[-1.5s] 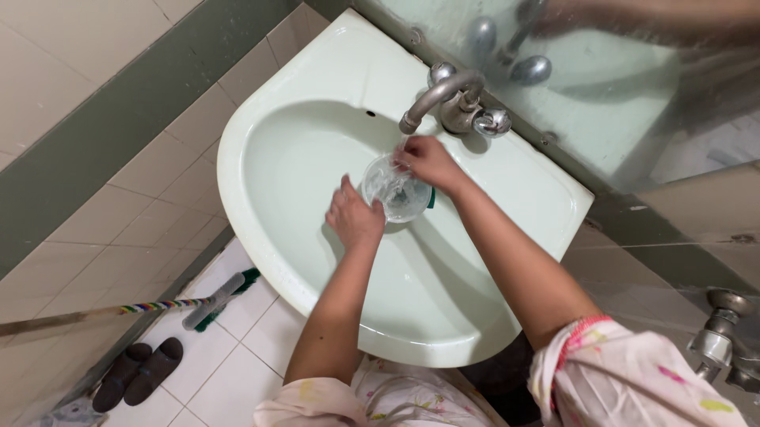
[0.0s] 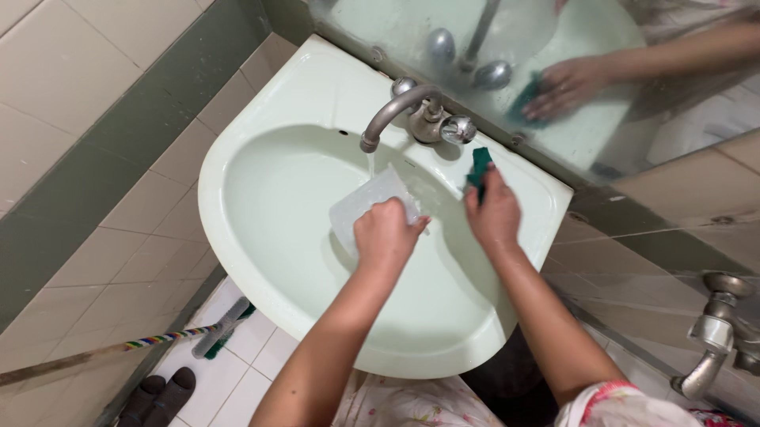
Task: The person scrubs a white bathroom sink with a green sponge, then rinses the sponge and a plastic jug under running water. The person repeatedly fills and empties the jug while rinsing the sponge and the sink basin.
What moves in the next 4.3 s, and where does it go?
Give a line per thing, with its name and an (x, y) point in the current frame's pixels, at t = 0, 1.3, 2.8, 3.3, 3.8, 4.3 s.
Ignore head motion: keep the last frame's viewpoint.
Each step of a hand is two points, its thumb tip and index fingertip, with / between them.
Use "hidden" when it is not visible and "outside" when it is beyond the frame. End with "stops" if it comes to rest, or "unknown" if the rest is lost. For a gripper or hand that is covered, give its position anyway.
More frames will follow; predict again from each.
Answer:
translucent plastic jug: (373, 211) (290, 231) (360, 216) (367, 215) stops
green sponge: (479, 170) (450, 236) (356, 184) hidden hidden hidden
left hand: (427, 223)/(400, 223) (301, 276)/(304, 276) (361, 245)/(327, 242) (387, 143)/(396, 150) (368, 149)/(369, 155) (358, 154)/(360, 160)
right hand: (470, 190)/(484, 169) (454, 271)/(455, 253) (380, 171)/(373, 165) (456, 151)/(452, 111) (437, 121)/(458, 114) (447, 114)/(460, 116)

